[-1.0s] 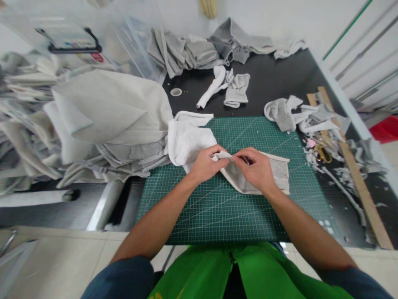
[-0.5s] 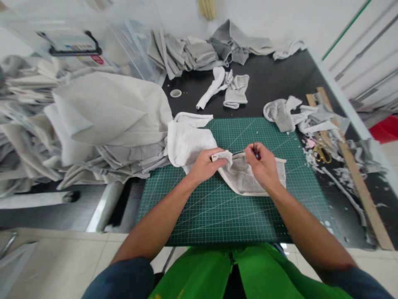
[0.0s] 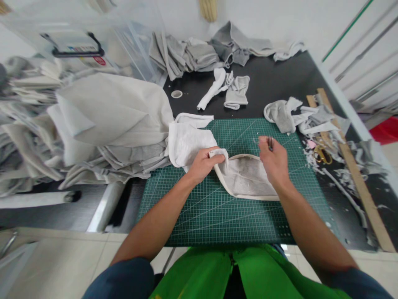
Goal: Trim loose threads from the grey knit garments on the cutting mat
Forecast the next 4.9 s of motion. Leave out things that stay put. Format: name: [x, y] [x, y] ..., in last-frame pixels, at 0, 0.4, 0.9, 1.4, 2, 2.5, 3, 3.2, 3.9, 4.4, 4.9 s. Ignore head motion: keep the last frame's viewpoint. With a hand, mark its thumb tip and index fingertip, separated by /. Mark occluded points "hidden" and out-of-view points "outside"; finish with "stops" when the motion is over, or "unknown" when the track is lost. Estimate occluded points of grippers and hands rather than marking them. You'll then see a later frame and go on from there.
small blue thread snips: [271, 145] [243, 158] [240, 162] stops
left hand: [225, 158]/[223, 162] [229, 158]/[226, 154] [227, 158]/[227, 155] [227, 159]/[229, 157] stops
right hand: [258, 142]/[259, 140] [236, 157]/[234, 150] [233, 162]/[228, 153] [233, 163]/[227, 156] [231, 164]/[226, 156] stops

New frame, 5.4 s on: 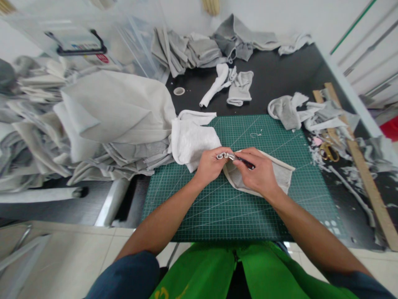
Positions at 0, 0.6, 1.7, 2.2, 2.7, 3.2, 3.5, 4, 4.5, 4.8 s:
grey knit garment piece: [252, 174] [255, 175] [255, 176] [257, 174] [270, 191] [266, 184] [274, 186] [273, 187] [269, 183] [266, 180]
small blue thread snips: [244, 162] [247, 162] [247, 161] [266, 150] [276, 153] [282, 162] [287, 159] [267, 169] [272, 165] [272, 168]
left hand: [228, 158]/[233, 158] [231, 158]/[234, 157] [232, 159]/[236, 157] [218, 146]/[226, 144] [229, 152]/[234, 148] [246, 167]/[246, 169] [242, 163]/[243, 165] [237, 163]/[237, 168] [244, 169]/[240, 171] [240, 177]/[236, 168]
right hand: [235, 161]/[231, 156] [236, 160]/[231, 158] [237, 160]/[233, 159] [254, 150]/[253, 145] [261, 152]/[263, 151] [267, 160]/[268, 160] [273, 157]/[273, 154] [249, 168]/[245, 163] [257, 165]/[253, 161] [259, 168]/[256, 165]

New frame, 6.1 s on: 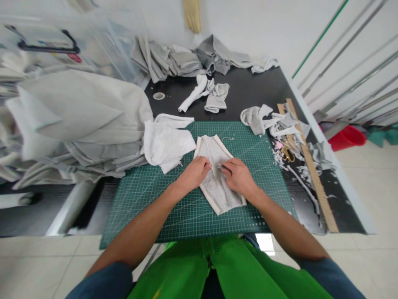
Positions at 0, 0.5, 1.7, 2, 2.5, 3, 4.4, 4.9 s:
grey knit garment piece: [218, 175] [223, 178] [236, 172] [236, 172] [236, 172] [225, 168] [233, 153] [231, 153]
small blue thread snips: [225, 168] [235, 160] [232, 142] [231, 137] stops
gold-handled scissors: [287, 152] [287, 152] [280, 156] [278, 158] [253, 157] [239, 154] [250, 137] [255, 157]
left hand: [210, 165]/[209, 170] [219, 162]/[220, 166] [268, 155]/[269, 161] [269, 147]/[269, 153] [240, 144]/[242, 144] [218, 173]/[222, 158] [222, 149]/[223, 152] [225, 159]/[227, 157]
right hand: [224, 170]/[220, 170] [232, 161]/[234, 159] unknown

